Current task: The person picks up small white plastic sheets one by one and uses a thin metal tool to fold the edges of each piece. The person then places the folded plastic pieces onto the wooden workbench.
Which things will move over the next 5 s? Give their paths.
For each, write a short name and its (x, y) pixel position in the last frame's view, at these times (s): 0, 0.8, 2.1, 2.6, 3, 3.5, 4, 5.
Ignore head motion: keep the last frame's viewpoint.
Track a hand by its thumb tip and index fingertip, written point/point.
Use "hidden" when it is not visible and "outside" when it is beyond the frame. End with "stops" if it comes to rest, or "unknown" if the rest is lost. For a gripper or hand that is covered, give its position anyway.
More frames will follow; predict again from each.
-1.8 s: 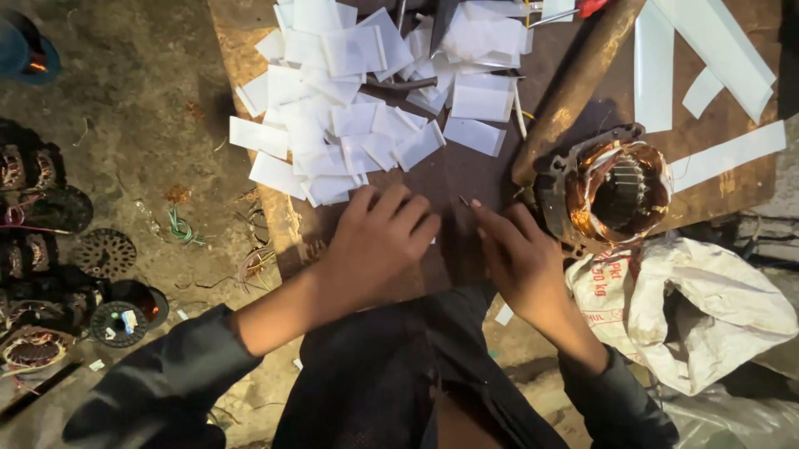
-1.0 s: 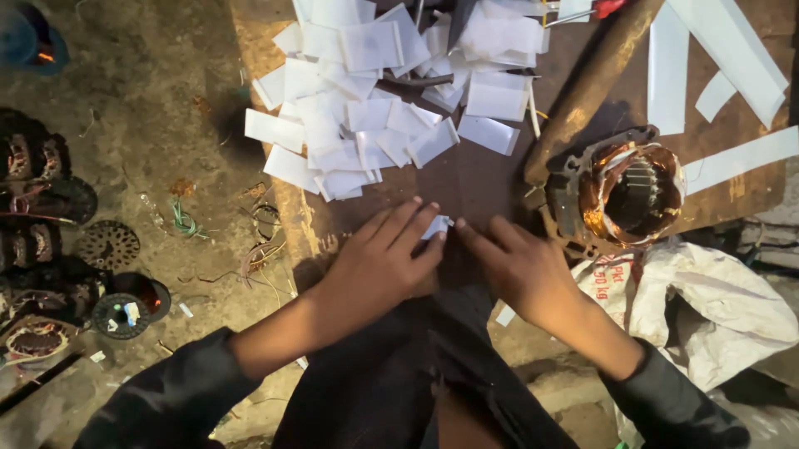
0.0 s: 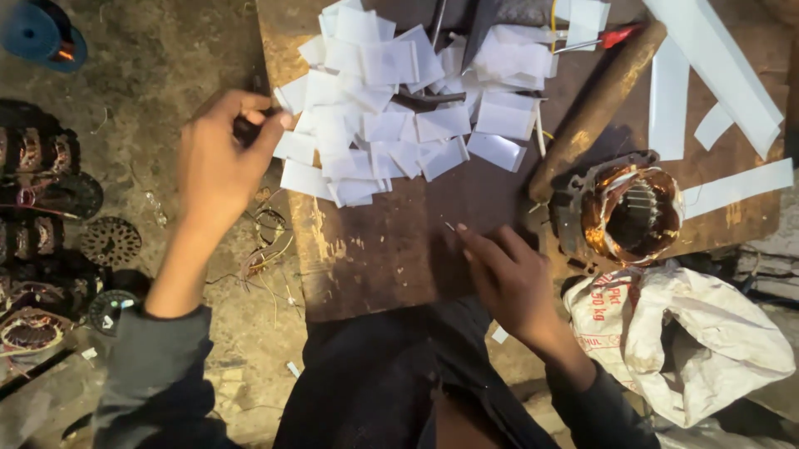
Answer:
thin metal tool with red handle: (453, 228) (465, 223) (468, 220) (429, 167) (392, 115) hidden hidden (469, 197)
small white plastic sheet: (295, 146) (419, 214) (415, 193) (410, 193) (410, 193) (410, 193) (418, 180) (374, 184)
small white plastic sheet: (443, 157) (443, 157) (443, 157) (443, 157) (392, 137) (424, 169) (422, 181) (418, 201)
pile of white plastic sheets: (360, 110) (360, 110) (360, 110) (359, 96) (368, 81) (370, 90) (367, 88) (363, 92)
left hand: (286, 121)/(264, 107) (402, 267)/(421, 248) (403, 218)/(406, 189) (370, 190)/(341, 79) (379, 168)/(384, 55) (383, 191)/(363, 79) (412, 186)/(426, 127) (450, 265)/(443, 209)
right hand: (472, 254)/(464, 227) (478, 246)/(473, 223) (478, 247)/(476, 224) (455, 176)/(448, 146) (407, 152)/(399, 120) (463, 215)/(463, 185) (466, 233)/(468, 207) (494, 224)/(486, 194)

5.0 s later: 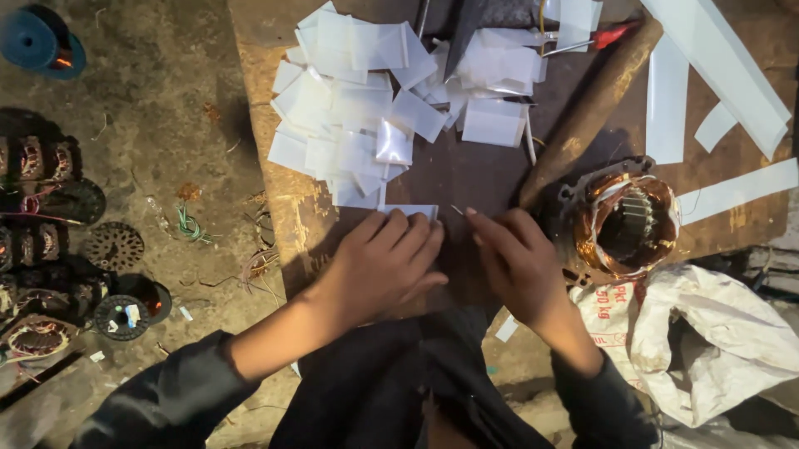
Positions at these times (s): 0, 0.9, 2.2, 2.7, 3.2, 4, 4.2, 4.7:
thin metal tool with red handle: (459, 211) (447, 214) (449, 236) (474, 236) (468, 239) (451, 262) (455, 244) (465, 240)
small white plastic sheet: (409, 215) (411, 237) (425, 239) (439, 251) (430, 251) (426, 251) (428, 247) (441, 291)
left hand: (442, 279)/(434, 223) (432, 325)/(427, 258) (414, 285)/(436, 249) (421, 283)/(431, 268) (415, 311)/(436, 264) (430, 307)/(434, 260) (432, 308)/(432, 258) (427, 319)/(438, 301)
right hand: (485, 237)/(476, 208) (479, 251)/(457, 210) (478, 280)/(458, 234) (491, 253)/(484, 231) (488, 258)/(485, 237) (495, 294)/(465, 258) (493, 288)/(469, 246) (491, 270)/(480, 242)

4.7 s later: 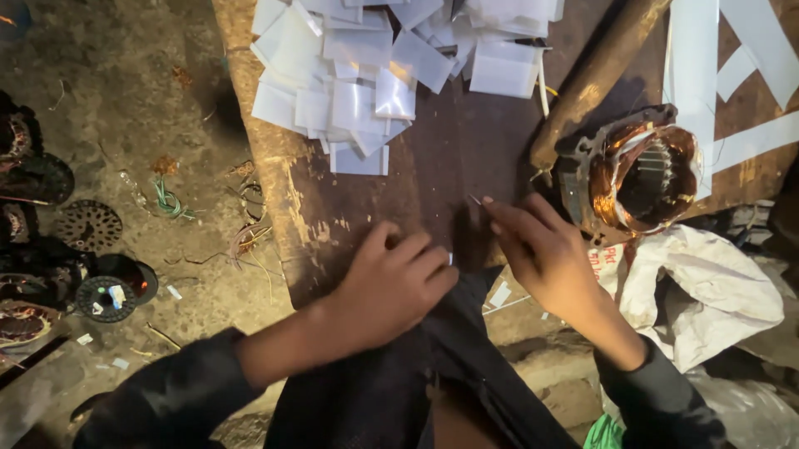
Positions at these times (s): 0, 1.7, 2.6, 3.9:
thin metal tool with red handle: (477, 201) (469, 157) (533, 218) (533, 218)
pile of white plastic sheets: (336, 64) (336, 64) (369, 88) (369, 63)
left hand: (434, 288)/(445, 269) (394, 12)/outside (369, 54)/(357, 15) (364, 49)/(354, 13)
right hand: (500, 233)/(488, 204) (483, 186)/(484, 157) (371, 163)/(394, 77) (393, 133)/(373, 99)

